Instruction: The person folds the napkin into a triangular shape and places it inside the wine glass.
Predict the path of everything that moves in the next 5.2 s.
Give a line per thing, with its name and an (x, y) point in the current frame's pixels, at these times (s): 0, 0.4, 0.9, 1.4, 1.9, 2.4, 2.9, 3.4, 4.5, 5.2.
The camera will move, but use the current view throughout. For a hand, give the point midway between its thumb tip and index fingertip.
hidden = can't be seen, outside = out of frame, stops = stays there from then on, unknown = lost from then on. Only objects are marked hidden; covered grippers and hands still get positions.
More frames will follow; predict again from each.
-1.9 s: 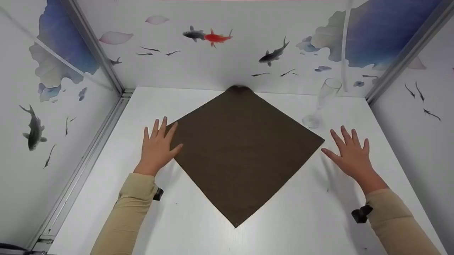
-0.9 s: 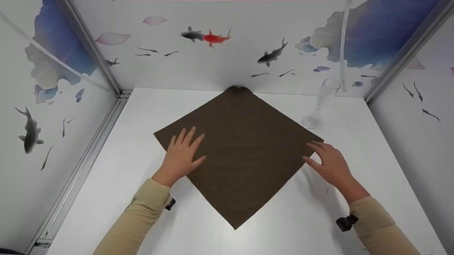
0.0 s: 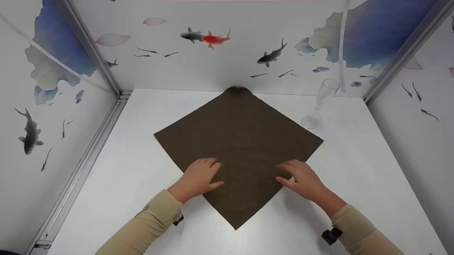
left hand: (225, 174) (229, 191) (231, 207) (230, 215) (231, 210) (233, 203) (232, 202) (231, 200) (231, 186) (232, 186)
right hand: (279, 173) (269, 186) (260, 198) (256, 205) (256, 205) (255, 206) (253, 209) (255, 201) (257, 184) (264, 187)

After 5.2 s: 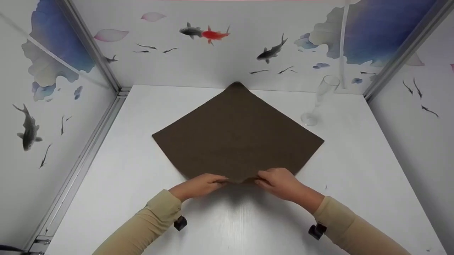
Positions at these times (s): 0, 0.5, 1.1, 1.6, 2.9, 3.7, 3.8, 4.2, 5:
left hand: (231, 183) (233, 183) (228, 183) (225, 175) (225, 173) (225, 150) (224, 144) (211, 141) (199, 144)
right hand: (263, 183) (266, 185) (268, 182) (274, 170) (273, 173) (269, 148) (269, 145) (266, 134) (263, 118)

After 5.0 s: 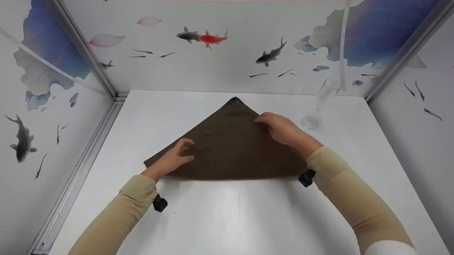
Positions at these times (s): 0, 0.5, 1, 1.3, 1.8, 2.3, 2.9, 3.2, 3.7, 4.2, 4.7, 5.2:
dark brown cloth napkin: (236, 147) (235, 146) (235, 145) (234, 142) (234, 139) (233, 141) (233, 140) (233, 139) (234, 139) stops
left hand: (198, 152) (198, 150) (201, 142) (201, 138) (202, 131) (203, 134) (203, 133) (203, 131) (203, 131) (203, 129) (207, 123) (219, 125)
right hand: (264, 124) (263, 120) (261, 122) (260, 121) (258, 117) (255, 121) (252, 119) (252, 118) (251, 117) (251, 116) (251, 111) (246, 117)

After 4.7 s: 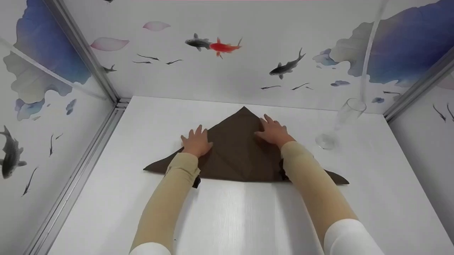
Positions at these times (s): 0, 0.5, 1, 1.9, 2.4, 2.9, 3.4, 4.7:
left hand: (214, 138) (226, 141) (232, 153) (231, 166) (227, 165) (226, 165) (227, 165) (226, 169)
right hand: (261, 126) (257, 134) (259, 148) (266, 166) (284, 168) (284, 168) unknown

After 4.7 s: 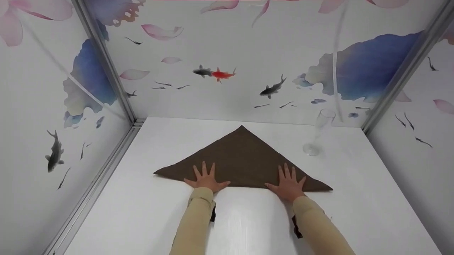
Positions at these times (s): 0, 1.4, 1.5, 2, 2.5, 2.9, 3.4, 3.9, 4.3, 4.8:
right hand: (275, 175) (276, 179) (277, 178) (275, 180) (271, 182) (269, 185) (267, 184) (268, 184) (284, 184) (288, 195)

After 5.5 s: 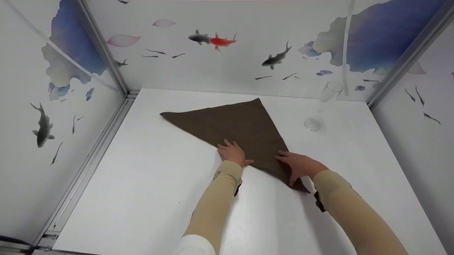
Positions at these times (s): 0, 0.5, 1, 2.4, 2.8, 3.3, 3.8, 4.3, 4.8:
left hand: (247, 152) (244, 149) (240, 147) (234, 144) (243, 151) (260, 171) (268, 179) (267, 181) (261, 182)
right hand: (284, 171) (279, 170) (271, 172) (258, 176) (258, 173) (269, 149) (271, 141) (269, 142) (270, 145)

